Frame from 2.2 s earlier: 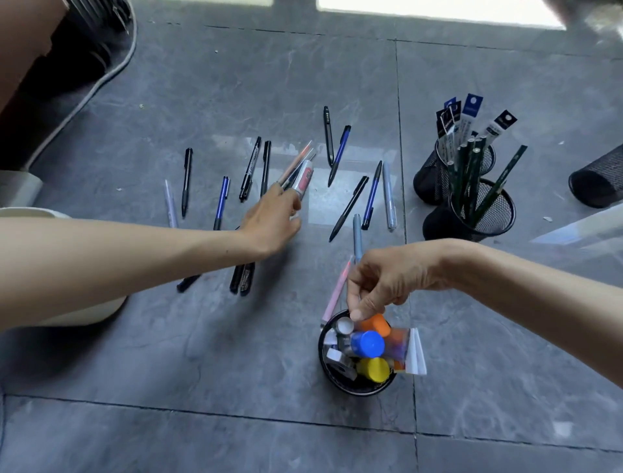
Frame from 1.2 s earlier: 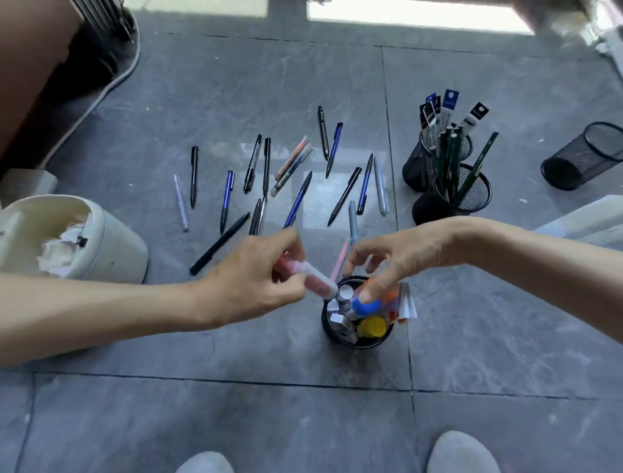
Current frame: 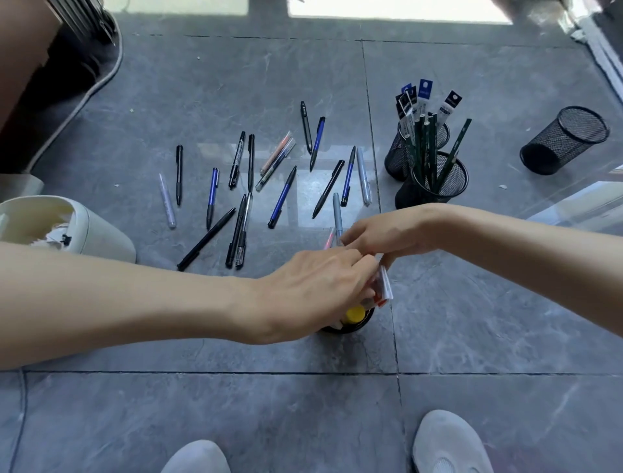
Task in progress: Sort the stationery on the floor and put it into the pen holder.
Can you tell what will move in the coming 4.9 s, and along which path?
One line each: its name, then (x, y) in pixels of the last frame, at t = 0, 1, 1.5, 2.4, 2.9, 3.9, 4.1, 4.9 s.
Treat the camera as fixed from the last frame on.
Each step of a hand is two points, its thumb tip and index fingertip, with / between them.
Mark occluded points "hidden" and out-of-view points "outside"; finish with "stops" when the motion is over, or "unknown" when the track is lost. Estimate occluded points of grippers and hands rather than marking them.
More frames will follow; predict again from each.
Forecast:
pink and white glue stick: hidden (353, 292) (407, 277) hidden hidden hidden hidden hidden
mesh holder with glue sticks and highlighter: (349, 318) (349, 318) (392, 288) (482, 220) (468, 178) (449, 170) stops
mesh holder with green pencils: (431, 183) (431, 183) (431, 183) (437, 185) (414, 179) (398, 169) stops
black mesh pen holder: (563, 140) (563, 140) (563, 140) (563, 140) (563, 140) (560, 140) (563, 145) (392, 243)
left hand: (377, 280)/(369, 273) (314, 261)/(322, 251) (338, 297)/(348, 279) (432, 186)/(413, 193) (393, 176)/(397, 167) (375, 161)/(376, 167) (375, 158)/(377, 167) (293, 239)/(291, 240)
right hand: (343, 260)/(339, 271) (359, 280)/(351, 273) (420, 274)/(401, 276) (496, 231)/(500, 220) (486, 192)/(474, 186) (543, 161)/(548, 161) (552, 166)/(560, 166) (374, 266)/(380, 265)

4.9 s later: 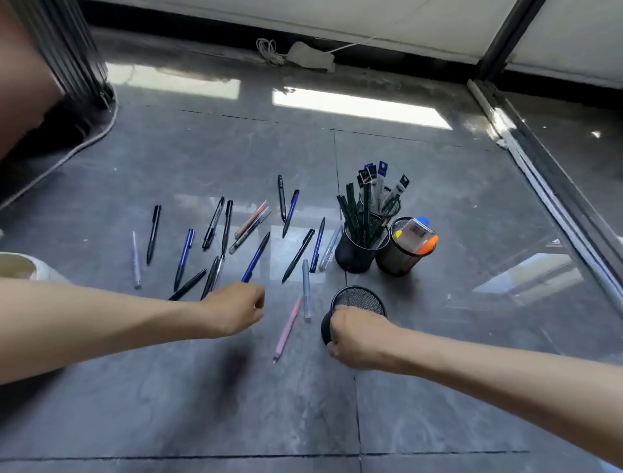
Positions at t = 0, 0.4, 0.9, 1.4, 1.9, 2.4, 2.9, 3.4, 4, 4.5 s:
black mesh pen holder: (354, 312) (338, 354) (343, 343) stops
pink pen: (288, 329) (292, 317) (312, 254) (323, 243) (316, 239) (300, 230) (321, 245) (340, 259) hidden hidden
orange refill tube: (250, 220) (250, 220) (250, 220) (250, 220) (268, 221) (275, 233) (268, 252) (348, 266) (356, 279) (353, 270)
clear tube of black refills: (250, 230) (250, 230) (250, 230) (250, 230) (251, 252) (304, 260) (323, 262) hidden hidden hidden
light blue refill tube: (307, 290) (307, 290) (307, 290) (307, 290) (307, 290) (307, 290) (307, 290) (307, 290) (326, 302) (334, 273)
left hand: (260, 305)/(258, 306) (292, 330)/(278, 324) (308, 275)/(307, 282) (250, 220)/(243, 218) (264, 239)/(255, 239) (297, 244)/(292, 259) (291, 263)/(284, 271) (304, 254)/(292, 270) (311, 281)/(318, 284) (340, 268)/(336, 271)
right hand: (336, 337)/(342, 336) (308, 338)/(329, 352) (306, 263)/(305, 276) (309, 263)/(303, 268) (300, 258)/(294, 263) (284, 231)/(282, 246) (289, 243)/(296, 245) (321, 238)/(326, 249) (322, 262)/(340, 270) (324, 247)/(333, 263)

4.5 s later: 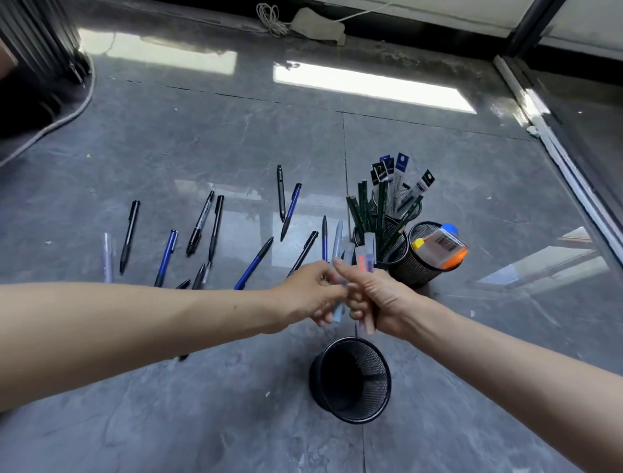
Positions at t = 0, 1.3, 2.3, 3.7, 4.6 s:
orange refill tube: (365, 293) (302, 300) (394, 285) (357, 363) (357, 363)
clear tube of black refills: hidden hidden (389, 334) (359, 382) (359, 382)
light blue refill tube: (342, 293) (289, 310) hidden hidden hidden
lilac refill tube: (108, 257) (114, 268) (371, 294) (337, 367) (337, 367)
left hand: (349, 288)/(344, 291) (117, 275)/(116, 286) (367, 354)/(359, 344) (323, 337)/(326, 339) (222, 285)/(209, 285)
right hand: (330, 262)/(340, 282) (256, 284)/(271, 294) (348, 280)/(350, 293) (370, 300)/(363, 305) (272, 310)/(285, 314)

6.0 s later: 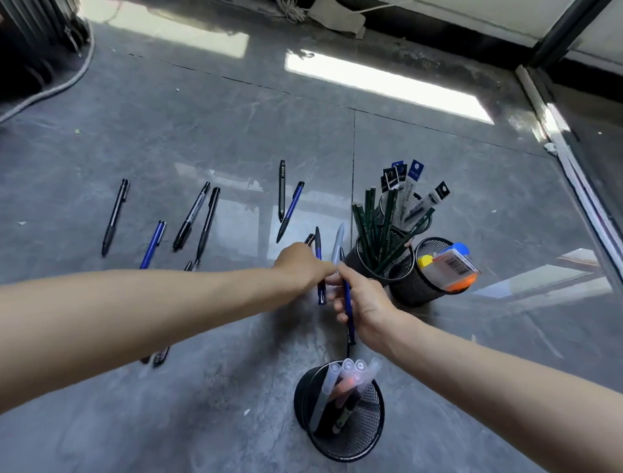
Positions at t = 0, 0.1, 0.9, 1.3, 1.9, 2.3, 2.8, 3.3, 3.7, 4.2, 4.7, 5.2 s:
blue ballpoint pen: (348, 304) (342, 300) (337, 304) (333, 304) hidden hidden hidden hidden hidden hidden hidden hidden
blue ballpoint pen: (319, 265) (321, 285) (332, 290) (318, 288) hidden hidden hidden hidden hidden hidden hidden hidden
blue ballpoint pen: (290, 212) (290, 212) (305, 240) (312, 299) (336, 323) hidden hidden hidden hidden hidden hidden hidden
black ballpoint pen: (310, 240) (310, 240) (310, 240) (310, 240) (310, 240) (285, 201) (286, 188) (294, 226) (297, 327) hidden hidden hidden
dark gray ballpoint pen: (281, 190) (281, 190) (281, 190) (281, 190) (281, 190) (281, 190) (276, 176) (282, 228) (296, 317) (297, 376) (257, 400) (279, 347)
left hand: (330, 267)/(314, 272) (336, 286)/(313, 290) (303, 251)/(296, 264) (271, 285)/(279, 291) (301, 252)/(280, 247) (287, 225)/(278, 224) (285, 194)/(280, 197) (287, 235)/(273, 236) (269, 269)/(274, 278) (274, 307)/(261, 322) (232, 333)/(238, 336) (253, 291)/(274, 294)
right hand: (332, 265)/(326, 283) (336, 247)/(321, 275) (329, 243)/(311, 267) (318, 244)/(293, 277) (299, 261)/(312, 287) (310, 269)/(322, 287) (306, 264)/(316, 279) (322, 247)/(312, 271) (258, 262)/(266, 291) (248, 284)/(245, 296) (263, 286)/(263, 306) (269, 281)/(243, 317)

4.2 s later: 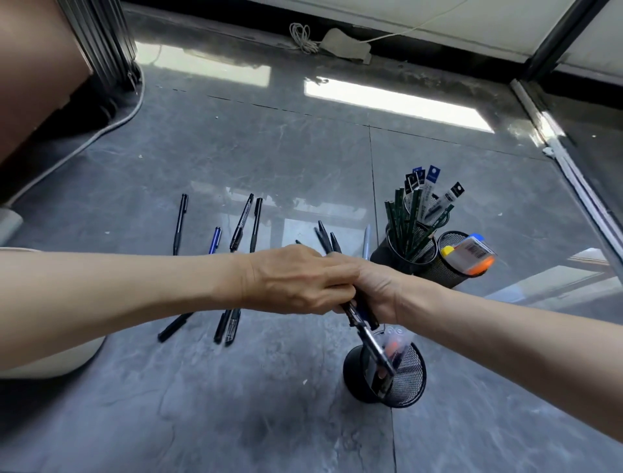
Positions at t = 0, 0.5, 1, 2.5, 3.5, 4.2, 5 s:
dark gray ballpoint pen: (364, 330) (341, 344) (347, 312) (372, 266) hidden hidden hidden
translucent pale blue pen: (366, 243) (366, 243) (366, 243) (328, 249) (320, 308) (316, 317) (306, 330)
black ballpoint pen: (222, 326) (222, 326) (222, 326) (222, 326) (236, 295) (274, 303) hidden
black ballpoint pen: (175, 327) (175, 327) (175, 327) (175, 327) (175, 327) (175, 327) (241, 300)
left hand: (340, 280)/(332, 292) (315, 297)/(323, 298) (324, 269)/(336, 273) (326, 266)/(322, 278) (234, 300)/(230, 297) (282, 303)/(271, 312) (249, 302)/(242, 302)
right hand: (311, 269)/(309, 278) (324, 268)/(330, 281) (334, 262)/(315, 290) (384, 227)/(355, 249) (267, 291)/(285, 295) (270, 268)/(276, 292) (267, 278)/(275, 297)

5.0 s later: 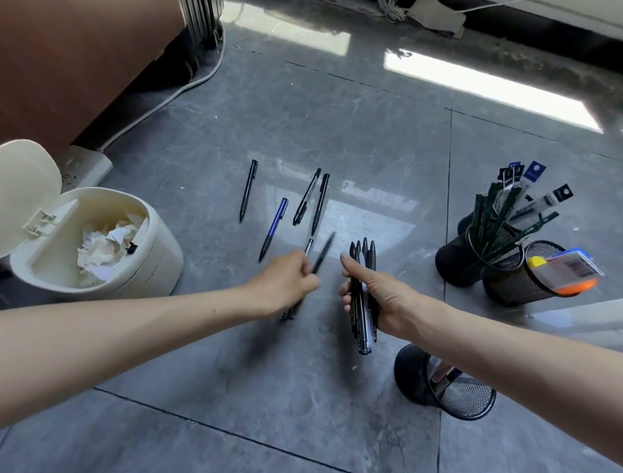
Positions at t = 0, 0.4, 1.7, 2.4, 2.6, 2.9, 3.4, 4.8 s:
translucent pale blue pen: (363, 317) (367, 317) (378, 309) hidden hidden hidden hidden hidden
black ballpoint pen: (311, 275) (352, 315) (364, 305) hidden hidden hidden hidden hidden
blue ballpoint pen: (273, 229) (279, 212) (312, 245) (382, 309) (383, 311) (386, 313) (390, 317) (398, 316)
black ballpoint pen: (247, 190) (247, 190) hidden hidden hidden hidden (396, 327) hidden
clear gel pen with black cap: (309, 248) (309, 248) (292, 298) hidden hidden hidden hidden hidden
left hand: (312, 278)/(306, 277) (291, 234)/(284, 233) (310, 264)/(300, 255) (360, 278)/(367, 281) unknown
right hand: (336, 258)/(340, 279) (336, 277)/(343, 278) (347, 262)/(358, 274) (368, 253)/(357, 293) unknown

